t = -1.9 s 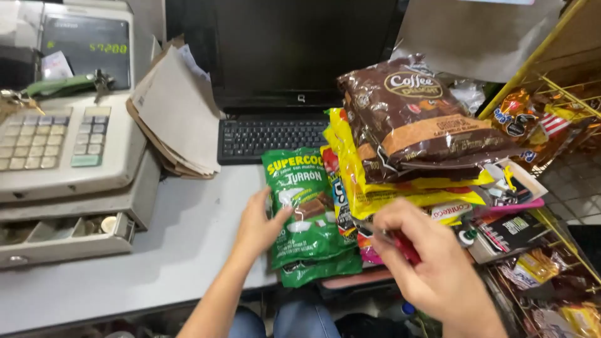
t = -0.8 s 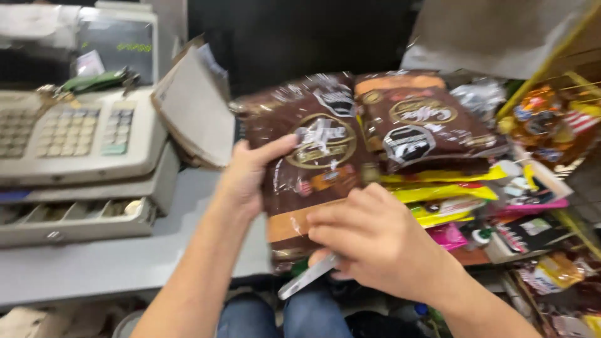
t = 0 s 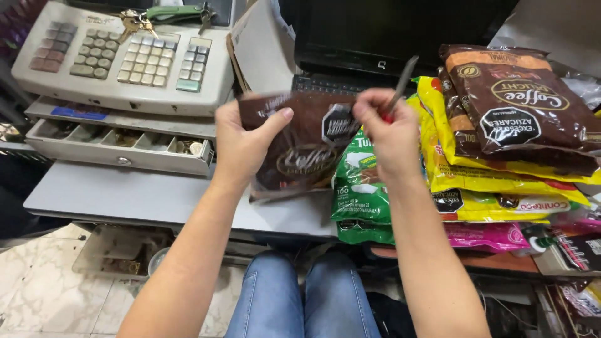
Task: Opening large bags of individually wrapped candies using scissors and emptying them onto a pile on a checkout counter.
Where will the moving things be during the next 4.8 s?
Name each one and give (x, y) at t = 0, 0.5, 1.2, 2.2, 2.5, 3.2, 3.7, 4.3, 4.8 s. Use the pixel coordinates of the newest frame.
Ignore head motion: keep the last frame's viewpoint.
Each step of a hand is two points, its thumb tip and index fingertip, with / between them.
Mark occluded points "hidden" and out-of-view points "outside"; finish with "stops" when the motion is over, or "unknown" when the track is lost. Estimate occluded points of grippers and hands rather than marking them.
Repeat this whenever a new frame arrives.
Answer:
red-handled scissors: (393, 101) (396, 104) (372, 154) (397, 137) (411, 134) (388, 136) (377, 133) (348, 138) (330, 138)
brown Coffee Delight candy bag: (300, 146) (307, 142) (312, 160) (300, 160) (302, 163) (302, 166) stops
left hand: (298, 111)/(285, 108) (291, 111)/(289, 103) (338, 126)/(341, 125) (331, 121)/(341, 119) (337, 123)/(327, 127) (335, 125)/(338, 130) (341, 123)/(343, 128) (358, 102)/(364, 106) (347, 95)/(359, 94)
right hand: (353, 103)/(358, 96) (358, 114)/(362, 106) (369, 160)/(385, 150) (407, 173)/(439, 139) (423, 165)/(471, 146) (410, 164)/(422, 147) (397, 154)/(413, 147) (358, 157)/(369, 151) (345, 151)/(353, 150)

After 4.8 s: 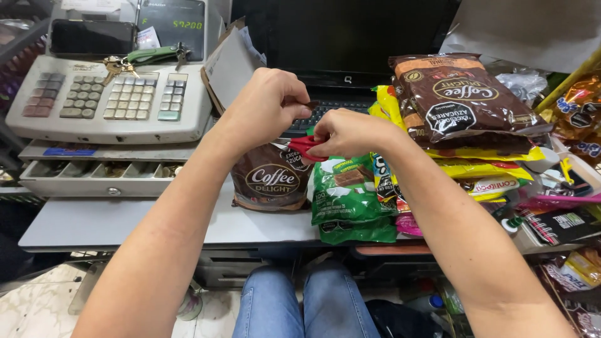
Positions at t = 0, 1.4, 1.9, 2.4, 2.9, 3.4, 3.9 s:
red-handled scissors: (299, 146) (263, 127) (293, 130) (316, 132) (321, 130) (333, 115) (328, 93)
brown Coffee Delight candy bag: (272, 174) (258, 171) (266, 172) (277, 179) (281, 150) (294, 140) (280, 150)
thin plastic wrapper strip: hidden (240, 277) (238, 257) (244, 238) (246, 187) hidden hidden
left hand: (306, 106)/(316, 104) (249, 211)/(242, 214) (244, 191)/(240, 199) (256, 175)/(250, 184) (287, 127)/(280, 121) (303, 94)/(299, 92) (283, 165)/(250, 144)
right hand: (312, 155)/(321, 154) (262, 149)/(265, 116) (285, 152)/(300, 130) (313, 152)/(327, 135) (316, 148)/(329, 134) (319, 135)/(335, 123) (300, 104)/(317, 99)

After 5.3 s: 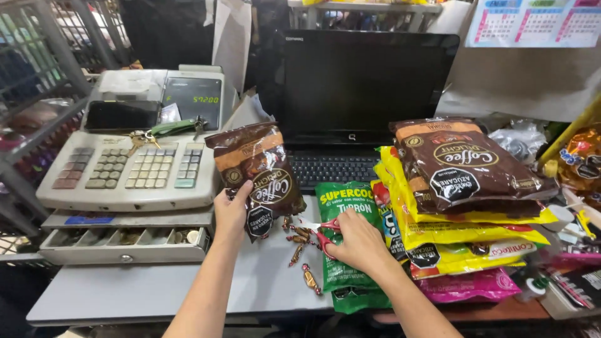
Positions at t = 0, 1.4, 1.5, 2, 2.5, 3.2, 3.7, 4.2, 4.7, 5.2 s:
red-handled scissors: (321, 233) (293, 208) (292, 201) (285, 204) (289, 196) (304, 180) (261, 168) (289, 139) (300, 139) (352, 125)
brown Coffee Delight candy bag: (256, 174) (264, 191) (265, 191) (259, 190) (260, 195) (268, 192) (262, 198) (273, 184) (278, 168) (313, 156)
thin plastic wrapper strip: hidden hidden (270, 238) (267, 297) (285, 290) (272, 300) (277, 326) (281, 313) (280, 313) outside
pile of wrapped coffee candies: (300, 240) (300, 240) (300, 240) (300, 240) (300, 240) (300, 240) (300, 240) (291, 230) (290, 228) (283, 225)
left hand: (257, 181)/(254, 180) (255, 179)/(254, 190) (251, 176)/(258, 189) (284, 228)/(275, 227) (281, 226)/(276, 229) (268, 235)/(267, 239) (307, 252)/(252, 222) (300, 242)/(254, 218) (301, 238)/(258, 218) (317, 281)/(286, 235)
right hand: (327, 250)/(340, 234) (293, 222)/(298, 203) (295, 215)/(296, 197) (303, 217)/(287, 192) (292, 213)/(291, 194) (306, 202)/(310, 179) (260, 180)/(266, 166) (283, 150)/(291, 140) (295, 149)/(305, 134) (340, 134)/(357, 125)

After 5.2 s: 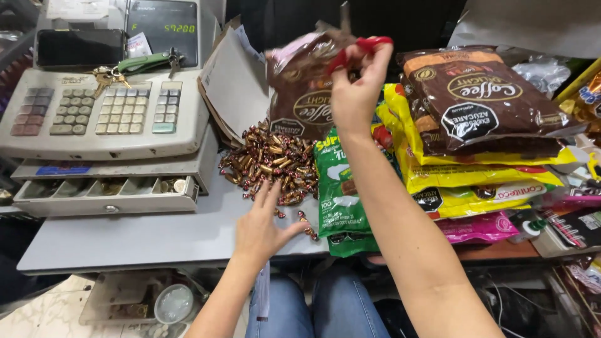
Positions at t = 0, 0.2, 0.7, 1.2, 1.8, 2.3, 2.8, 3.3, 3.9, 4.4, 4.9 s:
red-handled scissors: (351, 49) (361, 47) (367, 57) (358, 65) (337, 134) (343, 141) stops
brown Coffee Delight candy bag: (305, 89) (310, 90) (321, 101) (305, 117) (236, 109) (263, 119) (267, 138) (274, 141) (304, 188) (281, 190) (281, 199)
thin plastic wrapper strip: (262, 289) (273, 270) (264, 248) (265, 230) (267, 219) (292, 209) hidden hidden hidden hidden hidden
pile of wrapped coffee candies: (270, 164) (274, 167) (270, 163) (296, 200) stops
left hand: (310, 225)/(278, 181) (303, 198)/(277, 169) (300, 177)/(294, 164) (265, 161)/(262, 156) (228, 150)/(231, 134) (251, 150)/(254, 139) (264, 147)/(271, 128) (254, 158)/(249, 119) (271, 212)/(269, 192) (246, 207)/(234, 231) (231, 219)/(215, 219)
right hand: (337, 62)/(356, 48) (346, 65)/(366, 48) (356, 74)/(375, 60) (341, 94)/(358, 77) (338, 145)/(347, 142) (289, 209)/(295, 204) (305, 178)/(280, 166) (277, 210)/(287, 159) (339, 161)/(369, 107) (321, 177)/(313, 164) (331, 198)/(332, 200)

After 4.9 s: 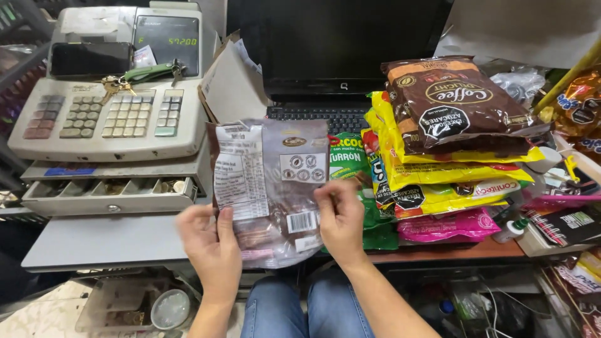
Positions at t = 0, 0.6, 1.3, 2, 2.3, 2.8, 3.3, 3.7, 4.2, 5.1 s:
red-handled scissors: (332, 141) (332, 141) (324, 145) (346, 183) (347, 196) (364, 143) (355, 64) (351, 70) (324, 86) (361, 119)
brown Coffee Delight candy bag: (272, 191) (277, 125) (292, 79) (296, 93) (296, 93) hidden hidden hidden hidden hidden
brown Coffee Delight candy bag: (457, 102) (457, 102) (457, 102) (457, 93) (452, 80) (298, 119) (280, 121) (279, 132) (280, 148) (274, 148)
left hand: (227, 211)/(212, 211) (264, 153)/(235, 118) (312, 127)/(304, 113) (446, 133)/(463, 116) (387, 84)/(409, 69) (287, 80)/(298, 77) (255, 82)/(265, 78) (249, 94)/(257, 92) (272, 117)/(271, 100) (300, 112)/(302, 107)
right hand: (320, 192)/(321, 194) (319, 188)/(351, 138) (325, 162)/(325, 156) (352, 202)/(353, 192) (353, 205)/(357, 199) (344, 167)/(360, 152) (333, 85)/(364, 59) (322, 88)/(349, 67) (313, 112)/(328, 88) (375, 139)/(383, 133)

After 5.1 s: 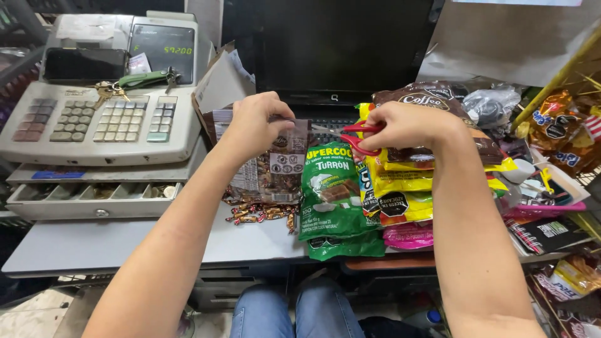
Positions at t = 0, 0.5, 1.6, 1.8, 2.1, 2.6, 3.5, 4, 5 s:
red-handled scissors: (349, 133) (339, 128) (317, 131) (304, 133) (294, 133) (281, 130) (271, 126) (261, 126) (327, 147)
thin plastic wrapper strip: hidden hidden hidden hidden hidden hidden (263, 105) (271, 109) (305, 127)
left hand: (291, 125)/(294, 120) (291, 125)/(293, 120) (295, 123)/(297, 118) (299, 120)/(301, 115) (297, 116)/(300, 111) (291, 104)/(294, 98) (229, 124)/(202, 123) (243, 123)/(212, 118) (253, 126)/(223, 112)
right hand: (362, 153)/(370, 147) (352, 142)/(355, 136) (322, 143)/(328, 143) (312, 143)/(319, 144) (302, 143)/(312, 145) (288, 136)/(298, 143) (277, 136)/(295, 138) (259, 138)/(279, 139) (305, 118)/(299, 118)

